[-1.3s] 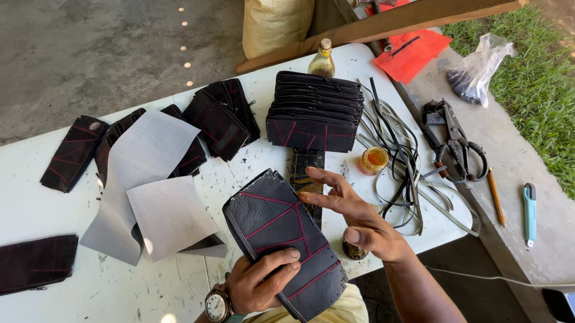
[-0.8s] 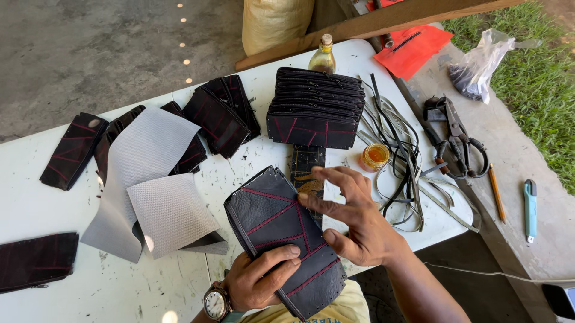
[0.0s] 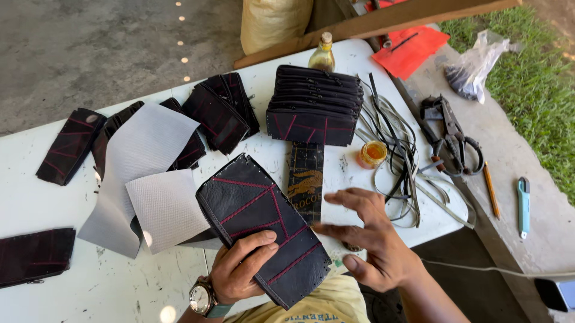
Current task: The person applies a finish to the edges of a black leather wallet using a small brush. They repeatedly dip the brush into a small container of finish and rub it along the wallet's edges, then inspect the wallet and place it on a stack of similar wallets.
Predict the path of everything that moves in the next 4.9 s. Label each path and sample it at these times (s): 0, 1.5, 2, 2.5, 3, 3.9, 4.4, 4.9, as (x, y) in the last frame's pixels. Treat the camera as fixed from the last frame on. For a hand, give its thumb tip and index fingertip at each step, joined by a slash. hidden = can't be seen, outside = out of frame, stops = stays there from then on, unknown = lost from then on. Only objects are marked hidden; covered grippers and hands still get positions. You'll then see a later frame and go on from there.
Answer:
black leather wallet with red stitching: (263, 230) (258, 231) (264, 230) (259, 225) (253, 224) (247, 195) (249, 197) (250, 198)
left hand: (287, 275)/(273, 247) (270, 263)/(247, 235) (279, 270)/(254, 241) (272, 257)/(246, 233) (264, 252)/(239, 230) (275, 224)/(261, 210) (282, 224)/(262, 208) (282, 226)/(261, 208)
right hand: (341, 263)/(315, 225) (377, 174)/(381, 158) (368, 254)/(312, 230) (340, 283)/(313, 251) (341, 284)/(327, 252) (374, 225)/(369, 190) (348, 274)/(325, 224) (334, 270)/(327, 206)

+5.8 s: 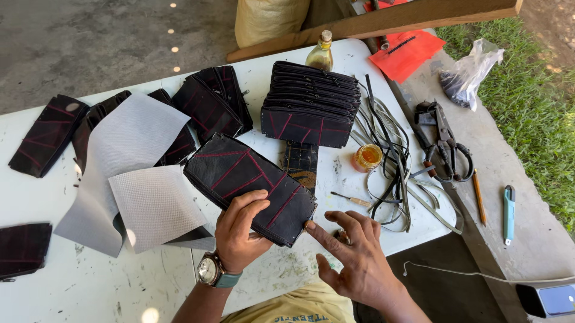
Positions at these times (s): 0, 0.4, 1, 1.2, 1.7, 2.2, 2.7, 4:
black leather wallet with red stitching: (250, 190) (245, 196) (253, 261) (262, 268) (260, 268) (258, 267) (257, 261) (262, 251)
left hand: (277, 219)/(264, 200) (240, 229)/(261, 205) (273, 239)/(286, 225) (281, 246)/(295, 232) (279, 245)/(298, 227) (278, 242)/(292, 228) (274, 235)/(285, 218) (263, 219)/(267, 199)
right hand: (318, 260)/(306, 225) (365, 188)/(371, 167) (358, 223)/(343, 197) (339, 245)/(319, 220) (331, 236)/(310, 203) (331, 235)/(311, 204) (335, 242)/(320, 215) (324, 230)/(312, 204)

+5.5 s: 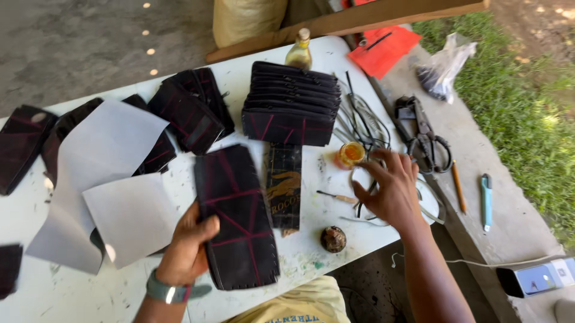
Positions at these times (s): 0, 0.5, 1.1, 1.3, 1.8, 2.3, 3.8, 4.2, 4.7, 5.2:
black leather wallet with red stitching: (236, 217) (249, 215) (258, 223) (259, 222) (248, 216) (229, 205) (215, 190) (218, 188) stops
left hand: (218, 224)/(230, 194) (258, 241)/(260, 229) (262, 245)/(265, 229) (263, 247)/(267, 231) (256, 240)/(259, 220) (243, 231)/(242, 211) (238, 207)/(230, 197) (242, 208)/(238, 200) stops
right hand: (355, 189)/(358, 168) (353, 178)/(357, 155) (324, 252)/(304, 219) (326, 252)/(306, 218) (324, 263)/(304, 236) (326, 273)/(309, 242) (304, 247)/(297, 217) (313, 233)/(302, 206) (311, 239)/(300, 214) (301, 244)/(286, 219)

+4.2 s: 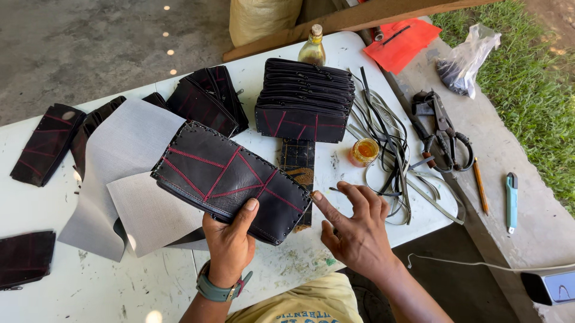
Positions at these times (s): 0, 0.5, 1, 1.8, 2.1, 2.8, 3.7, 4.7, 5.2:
black leather wallet with red stitching: (233, 182) (231, 182) (233, 181) (229, 176) (220, 179) (234, 191) (305, 137) (304, 123) (304, 123)
left hand: (255, 201)/(252, 193) (254, 202)/(251, 194) (256, 198)/(254, 192) (253, 194)/(247, 183) (249, 192)/(243, 183) (241, 199)/(237, 180) (286, 134)/(291, 128) (305, 235)/(313, 222) (308, 247)/(312, 234)
right hand: (326, 228)/(313, 201) (323, 233)/(311, 208) (313, 239)/(298, 213) (312, 247)/(292, 230) (306, 254)/(294, 225) (297, 243)/(279, 225) (381, 203)/(405, 168) (394, 214)/(410, 182) (390, 204)/(415, 174)

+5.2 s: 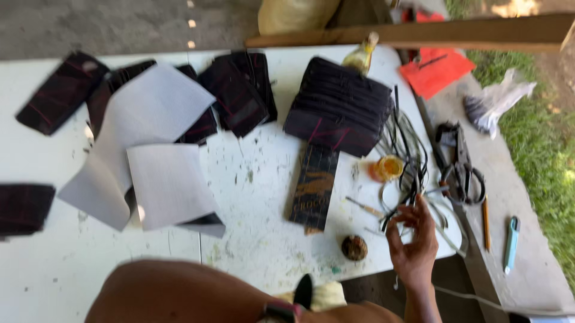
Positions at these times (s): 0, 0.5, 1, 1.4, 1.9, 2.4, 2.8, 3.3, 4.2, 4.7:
black leather wallet with red stitching: (234, 97) (215, 107) (232, 122) (268, 207) (255, 227) (326, 264) (326, 272) (314, 274) (291, 309) outside
small wooden-handled brush: (364, 206) (364, 206) (360, 207) (416, 170) (407, 161) (368, 224) (356, 234) (358, 258) (331, 253) (334, 245)
left hand: (306, 260)/(312, 247) (228, 134)/(249, 120) (204, 121)/(207, 124) (232, 220)/(232, 208) (219, 220)/(210, 200) (289, 229)/(293, 208) (291, 237)/(294, 211) (284, 245)/(285, 228) (281, 250)/(286, 231) (281, 258)/(289, 238)
right hand: (391, 222)/(419, 195) (383, 206)/(399, 179) (363, 212)/(362, 197) (413, 182)/(425, 161) (408, 164)/(415, 147) (370, 231)/(393, 205) (357, 239)/(381, 216) (366, 255)/(387, 229) (343, 254)/(365, 235) (345, 244)/(368, 230)

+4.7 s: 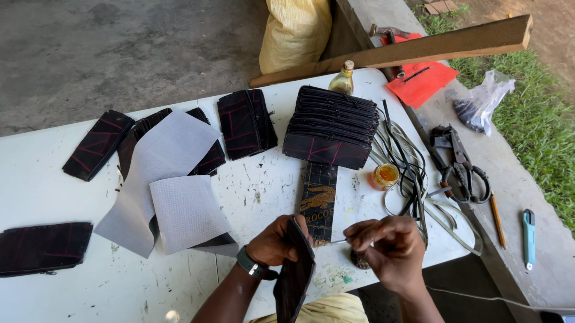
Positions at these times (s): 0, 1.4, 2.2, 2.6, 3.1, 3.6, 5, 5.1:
black leather wallet with red stitching: (296, 269) (261, 243) (258, 209) (249, 206) (266, 196) (272, 203) (205, 213) (206, 213)
small wooden-handled brush: (346, 240) (398, 164) (396, 168) (402, 165) (433, 174) (344, 216) (394, 167) (382, 167)
left hand: (297, 258)/(305, 240) (266, 253)/(265, 246) (274, 238)/(270, 212) (267, 229)/(263, 210) (275, 219)/(274, 206) (282, 226)/(281, 217) (229, 241)/(222, 220) (229, 241)/(223, 220)
right hand: (358, 245)/(379, 230) (393, 166)/(406, 152) (389, 169)/(399, 156) (404, 166)/(415, 155) (438, 183)/(468, 169) (350, 225)/(372, 209) (411, 153)/(419, 152) (399, 157)/(405, 154)

